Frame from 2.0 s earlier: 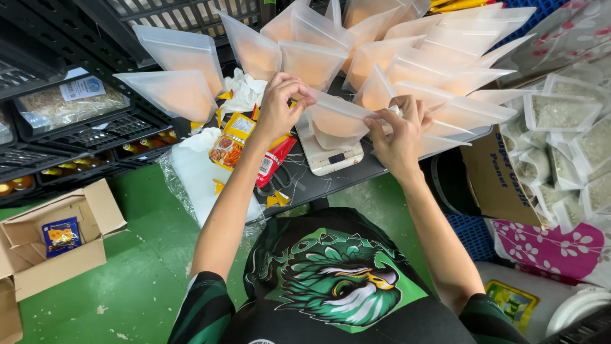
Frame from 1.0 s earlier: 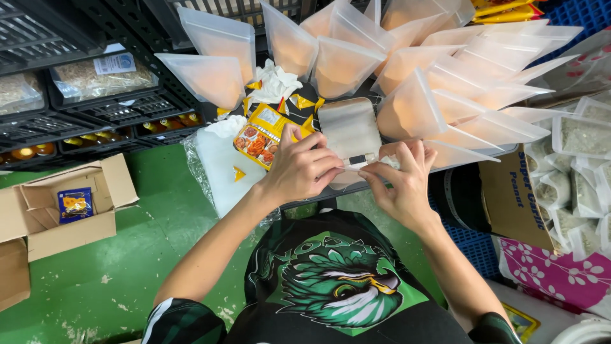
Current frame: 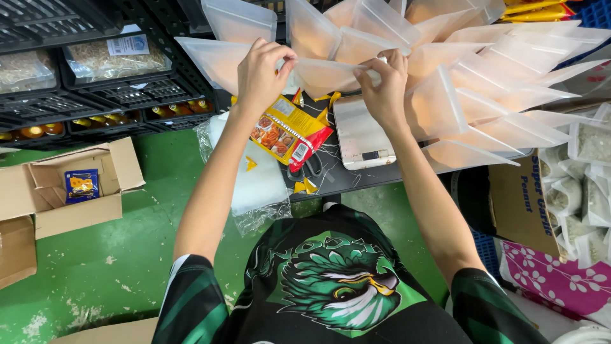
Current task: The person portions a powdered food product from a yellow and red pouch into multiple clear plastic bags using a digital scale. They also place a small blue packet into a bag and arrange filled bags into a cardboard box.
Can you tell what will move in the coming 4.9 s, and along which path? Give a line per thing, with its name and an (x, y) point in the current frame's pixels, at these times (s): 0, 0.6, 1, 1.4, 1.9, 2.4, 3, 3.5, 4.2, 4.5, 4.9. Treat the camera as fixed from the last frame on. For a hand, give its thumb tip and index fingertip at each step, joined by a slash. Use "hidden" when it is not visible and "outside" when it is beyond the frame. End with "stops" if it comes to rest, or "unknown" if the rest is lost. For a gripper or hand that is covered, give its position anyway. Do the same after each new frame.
clear plastic zip bag: hidden hidden (244, 164) (237, 148) (237, 156) (215, 178) (187, 229) (176, 235) (212, 212) (202, 208) (214, 195)
crumpled white tissue: (378, 69) (317, 102) stops
left hand: (294, 60)/(293, 61) (234, 96)/(244, 90) (226, 170)/(230, 168) (239, 168)/(220, 160) (234, 161)/(230, 161) (204, 179)/(204, 177) (164, 215)/(144, 191) (181, 245)/(181, 240) (233, 219)/(231, 227) (233, 220)/(232, 227) (216, 208)/(211, 220)
right hand: (358, 69)/(359, 69) (327, 120)/(342, 91) (262, 164)/(266, 165) (267, 153)/(239, 158) (253, 187)/(243, 172) (251, 169)/(248, 149) (224, 189)/(219, 189) (196, 205)/(187, 192) (237, 217)/(244, 216) (241, 209)/(248, 213) (243, 194)/(233, 197)

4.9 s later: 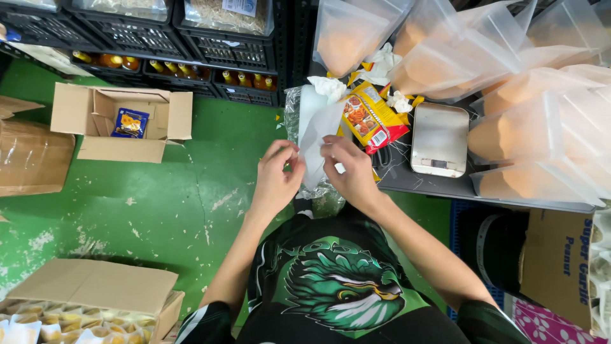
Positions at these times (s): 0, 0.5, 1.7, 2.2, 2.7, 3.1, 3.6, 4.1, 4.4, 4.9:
clear plastic zip bag: (317, 143) (317, 128) (316, 135) (315, 137) (318, 145) (307, 155) (316, 102) (335, 97) (333, 106) (324, 121)
yellow and red powder pouch: (373, 118) (373, 118) (373, 118) (373, 118) (373, 118) (373, 118) (373, 118) (377, 125) (381, 131) (381, 130)
left hand: (300, 162)/(292, 171) (328, 168)/(326, 173) (275, 142)/(268, 128) (277, 143)/(274, 141) (271, 162)/(262, 162) (321, 192)/(330, 136) (335, 90)/(336, 91) (357, 86)/(359, 95) (350, 94)/(353, 107) (325, 152)/(328, 98)
right hand: (329, 157)/(322, 155) (336, 151)/(329, 132) (348, 146)/(353, 147) (345, 159)/(342, 134) (345, 165)/(349, 138) (334, 172)/(334, 146) (402, 151)/(407, 146) (387, 136)/(386, 141) (397, 131)/(379, 143) (398, 139)/(386, 147)

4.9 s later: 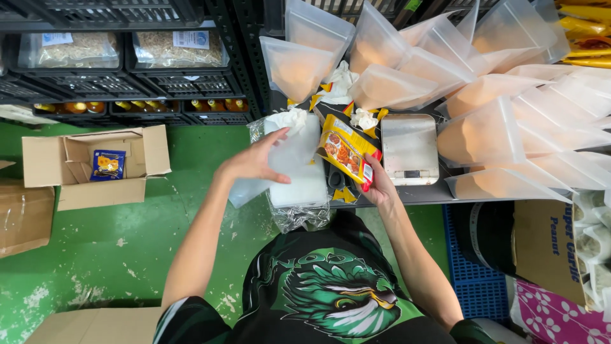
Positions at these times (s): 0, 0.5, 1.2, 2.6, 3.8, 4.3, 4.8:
clear plastic zip bag: (282, 161) (290, 178) (320, 166) (312, 169) (314, 169) (313, 168) (318, 158)
yellow and red powder pouch: (347, 150) (355, 150) (346, 135) (339, 129) (340, 126) (355, 125) (376, 130)
left hand: (290, 188)/(287, 130) (299, 209)/(291, 143) (340, 187)/(296, 130) (335, 187)/(292, 138) (339, 185)/(293, 136) (338, 182)/(295, 135) (339, 180)/(301, 133)
right hand: (366, 154)/(357, 162) (375, 150)/(369, 147) (364, 149)/(372, 134) (355, 135)/(367, 127) (355, 130)/(369, 125) (365, 117)/(375, 118) (389, 121)/(399, 116)

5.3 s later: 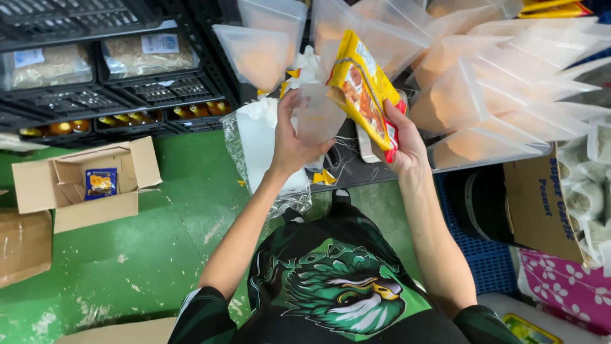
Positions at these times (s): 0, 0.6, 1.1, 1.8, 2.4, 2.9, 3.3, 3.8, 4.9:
clear plastic zip bag: (318, 113) (400, 106) (404, 103) (397, 106) (397, 106) (397, 106) (397, 106) (408, 102) (427, 142)
yellow and red powder pouch: (367, 93) (507, 73) (520, 68) (515, 64) (424, 52) (307, 111) (314, 126) (318, 131) (318, 131)
left hand: (336, 144)/(295, 92) (418, 131)/(387, 75) (417, 133)/(379, 68) (382, 103)/(375, 81) (326, 99)/(315, 76) (266, 128)/(261, 120) (268, 116)/(274, 116) (388, 89)/(399, 64) (415, 146)/(407, 147)
right hand: (384, 97)/(371, 103) (528, 85)/(499, 85) (535, 78)/(514, 78) (526, 73)/(505, 78) (451, 63)/(424, 68) (326, 112)/(316, 118) (342, 142)/(315, 158) (416, 121)/(435, 108) (420, 143)/(422, 144)

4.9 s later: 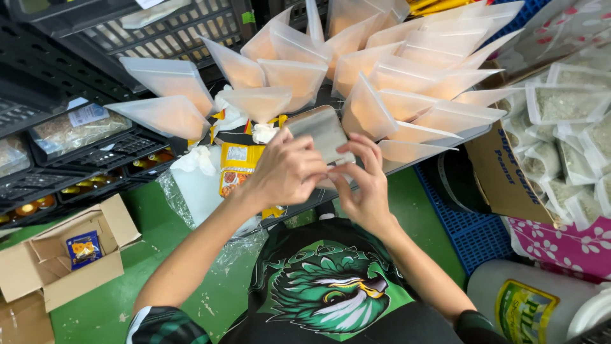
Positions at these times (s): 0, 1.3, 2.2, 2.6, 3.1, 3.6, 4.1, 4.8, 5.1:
clear plastic zip bag: (329, 174) (225, 120) (222, 111) stops
clear plastic zip bag: hidden hidden (203, 198) (202, 201) (164, 228) (193, 202) (34, 317) (111, 276) (103, 288)
left hand: (327, 175)/(319, 177) (196, 114)/(186, 112) (247, 231)/(242, 207) (244, 226)/(242, 226) (191, 219)/(169, 196) (210, 223)/(213, 226) (167, 261)/(160, 262) (179, 246)/(179, 251) (181, 250)/(184, 256)
right hand: (329, 171)/(331, 172) (245, 107)/(247, 108) (254, 193)/(247, 190) (247, 225)/(242, 217) (238, 204)/(233, 210) (261, 145)/(260, 145) (155, 285)/(127, 250) (187, 237)/(185, 235) (187, 235)/(185, 238)

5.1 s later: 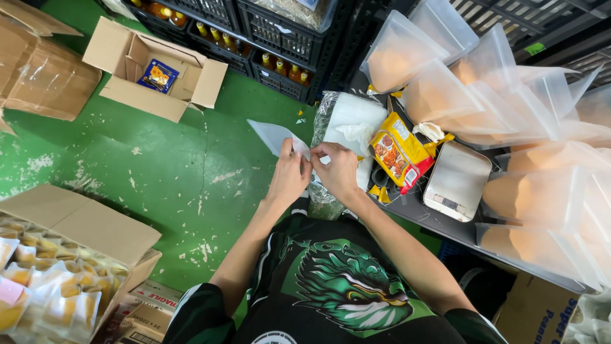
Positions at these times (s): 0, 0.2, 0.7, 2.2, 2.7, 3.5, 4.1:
clear plastic zip bag: (279, 140) (279, 138) (294, 128) (325, 121) (334, 122) (334, 150) (338, 161)
left hand: (303, 160)/(299, 166) (305, 159)/(301, 167) (308, 153)/(299, 160) (269, 110)/(261, 90) (284, 111)/(284, 101) (268, 144)/(268, 141) (331, 194)/(356, 139)
right hand: (313, 154)/(311, 154) (316, 153)/(312, 154) (325, 151)/(322, 142) (349, 155)/(357, 129) (347, 158)/(359, 141) (351, 177)/(360, 151) (362, 171)/(355, 166)

